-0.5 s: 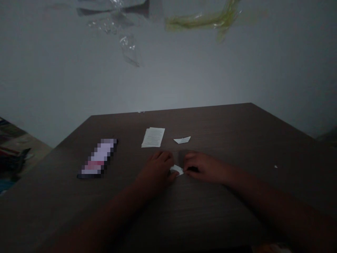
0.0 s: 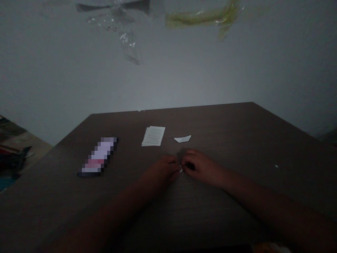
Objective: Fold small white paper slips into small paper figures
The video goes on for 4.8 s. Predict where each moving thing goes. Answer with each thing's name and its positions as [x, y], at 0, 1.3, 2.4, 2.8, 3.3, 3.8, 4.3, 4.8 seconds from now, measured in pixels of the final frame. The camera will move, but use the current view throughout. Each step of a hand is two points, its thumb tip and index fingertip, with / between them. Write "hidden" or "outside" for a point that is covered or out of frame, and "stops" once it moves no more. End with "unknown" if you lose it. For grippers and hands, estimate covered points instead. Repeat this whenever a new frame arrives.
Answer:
small folded white paper slip: [180, 169] [178, 170] [179, 171] [179, 171] [177, 167] [181, 156] [181, 160] [182, 164]
left hand: [176, 172]/[181, 175] [177, 174]/[181, 170] [177, 173]/[181, 173] [178, 173]/[180, 173] [174, 171]/[184, 162] [175, 165]/[181, 163] [178, 166]/[180, 164] [179, 167]/[178, 167]
right hand: [183, 168]/[182, 170] [184, 164]/[187, 164] [182, 168]/[187, 165] [182, 162]/[188, 162] [183, 165]/[183, 164] [184, 154]/[186, 156] [184, 155]/[184, 157] [179, 160]/[179, 156]

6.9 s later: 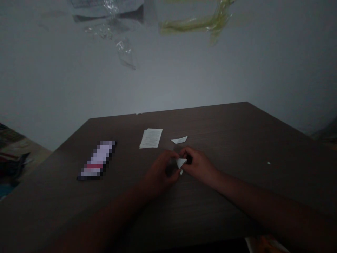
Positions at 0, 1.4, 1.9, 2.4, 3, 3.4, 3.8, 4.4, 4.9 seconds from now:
small folded white paper slip: [181, 164] [178, 158] [177, 159] [176, 157] [180, 163] [180, 165] [179, 164] [179, 164] [178, 167]
left hand: [177, 171]/[180, 159] [174, 163]/[174, 155] [177, 164]/[174, 155] [174, 159]/[170, 155] [175, 168]/[177, 168] [172, 170]/[179, 171] [169, 175]/[174, 178] [170, 171]/[177, 168] [169, 172]/[173, 171]
right hand: [180, 165]/[179, 159] [175, 169]/[170, 148] [176, 159]/[176, 150] [178, 154]/[180, 152] [181, 158]/[178, 161] [179, 161]/[178, 162] [180, 167]/[176, 161] [182, 163]/[181, 166] [179, 166]/[182, 165]

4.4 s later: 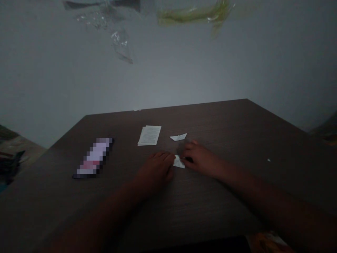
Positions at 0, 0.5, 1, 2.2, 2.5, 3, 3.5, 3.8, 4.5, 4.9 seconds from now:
small folded white paper slip: [179, 162] [177, 165] [178, 165] [178, 174] [178, 173] [178, 170] [175, 168] [176, 168] [175, 165] [175, 164]
left hand: [169, 169]/[176, 165] [168, 169]/[172, 169] [170, 167]/[176, 164] [172, 173]/[171, 164] [174, 175]/[171, 163] [172, 171]/[175, 165] [172, 177]/[176, 172] [173, 169]/[175, 172] [168, 167]/[169, 168] [168, 165]/[167, 168]
right hand: [181, 161]/[180, 163] [178, 164]/[181, 162] [177, 162]/[181, 161] [179, 170]/[178, 173] [179, 167]/[178, 170] [183, 156]/[181, 159] [183, 169]/[178, 169] [178, 172]/[177, 171] [177, 165]/[178, 168] [179, 163]/[180, 166]

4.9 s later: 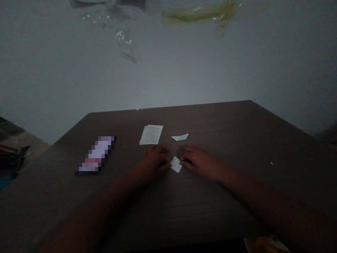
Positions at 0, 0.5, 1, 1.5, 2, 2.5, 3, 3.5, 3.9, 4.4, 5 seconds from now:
small folded white paper slip: [176, 164] [177, 165] [175, 158] [175, 155] [178, 155] [178, 155] [178, 157] [177, 156] [178, 157] [175, 163] [173, 160]
left hand: [168, 166]/[167, 168] [170, 164]/[169, 168] [170, 157]/[168, 160] [168, 156]/[167, 157] [171, 156]/[169, 156] [171, 156]/[169, 157] [172, 157]/[171, 156] [170, 156]/[171, 155] [172, 158]/[174, 154] [171, 156]/[169, 161] [169, 154]/[166, 159]
right hand: [180, 163]/[181, 166] [180, 162]/[182, 165] [178, 156]/[180, 161] [177, 155]/[179, 157] [177, 153]/[181, 156] [177, 153]/[185, 152] [177, 154]/[186, 153] [177, 153]/[185, 153] [176, 154]/[185, 153] [176, 162]/[179, 160] [176, 157]/[176, 160]

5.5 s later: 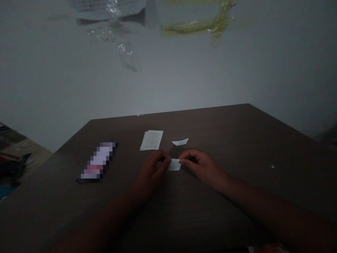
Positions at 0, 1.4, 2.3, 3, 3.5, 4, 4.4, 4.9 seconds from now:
small folded white paper slip: [174, 164] [178, 175] stops
left hand: [170, 158]/[167, 165] [171, 175]/[169, 178] [168, 174]/[174, 170] [170, 174]/[177, 173] [172, 174]/[179, 168] stops
right hand: [177, 161]/[179, 163] [176, 171]/[176, 174] [176, 170]/[175, 171] [178, 168]/[178, 169] [180, 163]/[181, 166] [178, 169]/[181, 168] [180, 175]/[180, 168] [178, 174]/[177, 166]

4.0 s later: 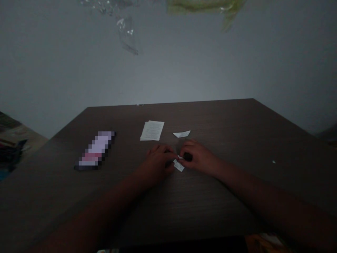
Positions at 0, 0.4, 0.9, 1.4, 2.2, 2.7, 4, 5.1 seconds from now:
small folded white paper slip: [179, 164] [180, 164] [179, 164] [179, 163] [180, 163] [179, 160] [173, 158] [178, 156]
left hand: [171, 165]/[178, 160] [171, 165]/[178, 159] [171, 166]/[177, 160] [172, 165]/[176, 160] [173, 169]/[177, 171] [173, 164]/[180, 164] [175, 180]/[177, 167] [171, 179]/[180, 168]
right hand: [177, 161]/[181, 160] [179, 167]/[180, 160] [178, 165]/[177, 158] [176, 167]/[175, 158] [180, 157]/[177, 151] [181, 155]/[177, 151] [176, 157]/[181, 139] [177, 153]/[181, 140]

